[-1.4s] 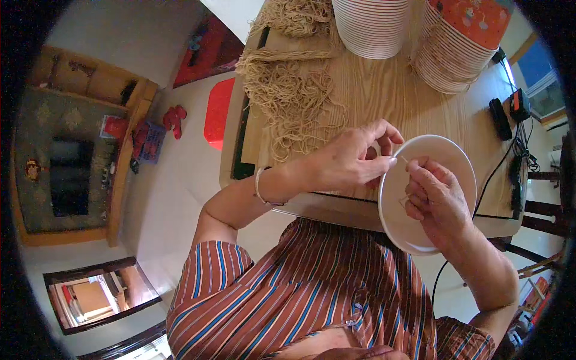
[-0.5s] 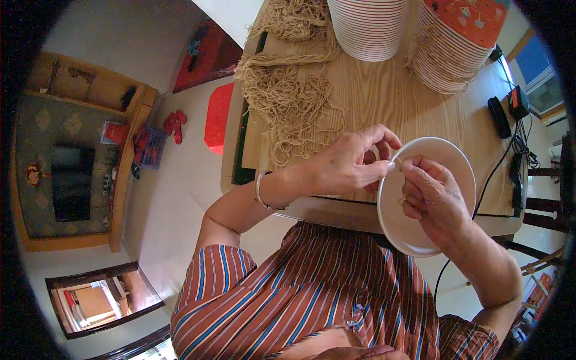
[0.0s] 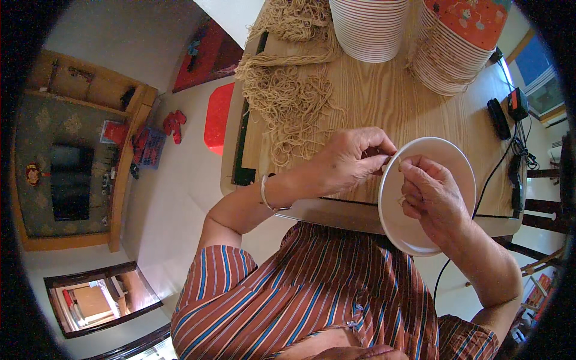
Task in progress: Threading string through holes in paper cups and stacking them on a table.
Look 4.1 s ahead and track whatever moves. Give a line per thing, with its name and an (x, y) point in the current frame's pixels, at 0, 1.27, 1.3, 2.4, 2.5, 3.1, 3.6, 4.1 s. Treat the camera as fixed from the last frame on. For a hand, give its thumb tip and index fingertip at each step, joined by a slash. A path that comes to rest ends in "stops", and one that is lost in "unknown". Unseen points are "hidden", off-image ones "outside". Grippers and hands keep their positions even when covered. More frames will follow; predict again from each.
orange paper cup with white inside: (427, 196) (424, 197) (423, 197) (436, 168) stops
piece of tan string: (400, 165) (415, 149) (414, 149) (416, 163) (416, 165) (403, 165) (404, 160) (402, 155)
left hand: (387, 161)/(394, 156) (413, 139)/(415, 133) (417, 139)/(418, 134) (394, 174)/(404, 168) (395, 180)/(406, 177) (395, 168)/(395, 162) (397, 157)/(396, 152) (397, 156)/(400, 153)
right hand: (407, 163)/(402, 168) (413, 167)/(409, 155) (416, 167)/(411, 150) (418, 143)/(417, 159) (419, 143)/(415, 157) (410, 157)/(408, 169) (406, 164)/(409, 161) (408, 159)/(410, 156)

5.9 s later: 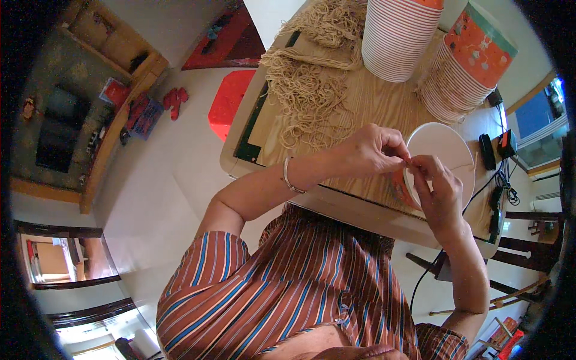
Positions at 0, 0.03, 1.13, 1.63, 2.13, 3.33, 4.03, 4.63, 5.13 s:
piece of tan string: (409, 163) (408, 163) (412, 166) (411, 166) (411, 166) (414, 168) (416, 170) stops
left hand: (402, 166)/(405, 162) (401, 166)/(405, 162) (405, 167)/(406, 160) (402, 165)/(406, 163) (404, 163)/(406, 163) (408, 168)/(409, 166) stops
right hand: (416, 171)/(416, 162) (416, 171)/(416, 162) (415, 161)/(415, 167) (417, 163)/(416, 165) (418, 176)/(420, 172) (419, 176)/(420, 171) (423, 173)/(423, 165) (420, 176)/(423, 172) (421, 171)/(420, 177)

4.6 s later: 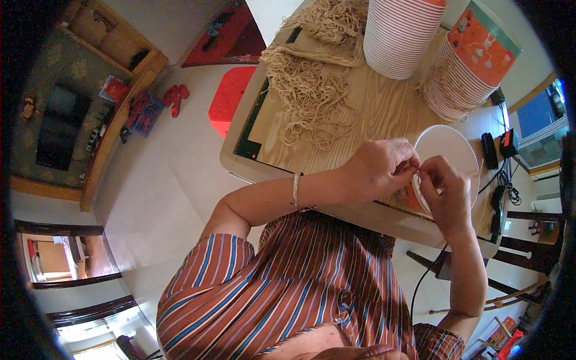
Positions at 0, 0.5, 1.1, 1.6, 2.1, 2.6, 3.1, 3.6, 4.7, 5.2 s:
orange paper cup with white inside: (442, 173) (441, 177) (443, 177) (441, 177) (442, 176) (444, 178) (444, 180) (443, 186) stops
left hand: (412, 174)/(412, 163) (410, 171)/(411, 163) (413, 163)/(414, 165) (413, 163)/(415, 166) (414, 162)/(415, 166) (417, 173)/(417, 168) (411, 168)/(415, 168) (412, 168)/(417, 168) (417, 178)/(418, 175) (412, 162)/(415, 167)

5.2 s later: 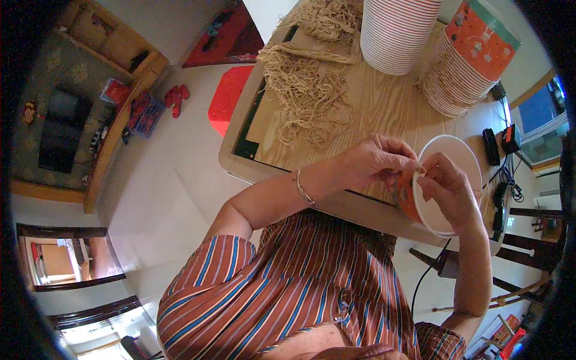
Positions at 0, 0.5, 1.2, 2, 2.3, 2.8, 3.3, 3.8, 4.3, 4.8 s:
left hand: (410, 160)/(414, 165) (415, 169)/(416, 170) (416, 174)/(417, 169) (415, 172)/(418, 169) (414, 170)/(418, 170) (415, 172)/(418, 167) (416, 176)/(418, 169) (417, 174)/(420, 178) stops
right hand: (420, 179)/(423, 175) (421, 172)/(425, 168) (430, 173)/(430, 171) (426, 175)/(429, 178) (424, 181)/(426, 171) (427, 179)/(428, 173) (434, 166)/(430, 171) (434, 169)/(427, 184) (432, 184)/(430, 174) (428, 178)/(428, 179)

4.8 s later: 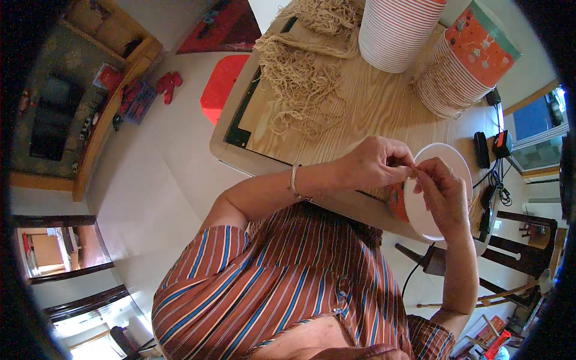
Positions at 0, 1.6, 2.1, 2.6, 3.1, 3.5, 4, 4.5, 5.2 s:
left hand: (407, 173)/(410, 173) (410, 175)/(412, 175) (413, 179)/(412, 176) (411, 179)/(410, 176) (397, 179)/(396, 172) (403, 182)/(400, 174) (404, 183)/(407, 177) (400, 187)/(400, 182) (398, 193)/(402, 186)
right hand: (418, 175)/(418, 175) (420, 176)/(418, 179) (423, 177)/(421, 186) (420, 181)/(424, 186) (423, 181)/(428, 185) (420, 178)/(420, 183) (416, 174)/(418, 178) (414, 177)/(415, 185) (437, 174)/(437, 156)

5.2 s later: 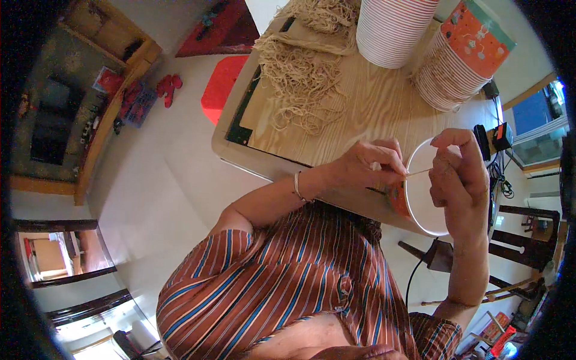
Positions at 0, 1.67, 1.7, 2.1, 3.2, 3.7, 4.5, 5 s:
orange paper cup with white inside: (434, 186) (434, 186) (434, 186) (433, 183) (431, 204) (431, 204) (442, 184) (535, 121)
piece of tan string: (418, 173) (424, 173) (424, 172) (438, 160) (424, 157) (466, 215) (472, 204) hidden
left hand: (400, 185)/(403, 177) (403, 176)/(410, 166) (402, 177)/(409, 167) (402, 166)/(401, 160) (408, 169)/(404, 156) (405, 170)/(395, 168) (416, 170)/(411, 158) (513, 96)/(508, 85)
right hand: (437, 162)/(437, 144) (445, 166)/(446, 149) (446, 165)/(447, 149) (470, 162)/(470, 158) (444, 147)/(442, 147) (467, 204)/(470, 211) (471, 195)/(472, 196) (552, 166)/(552, 166)

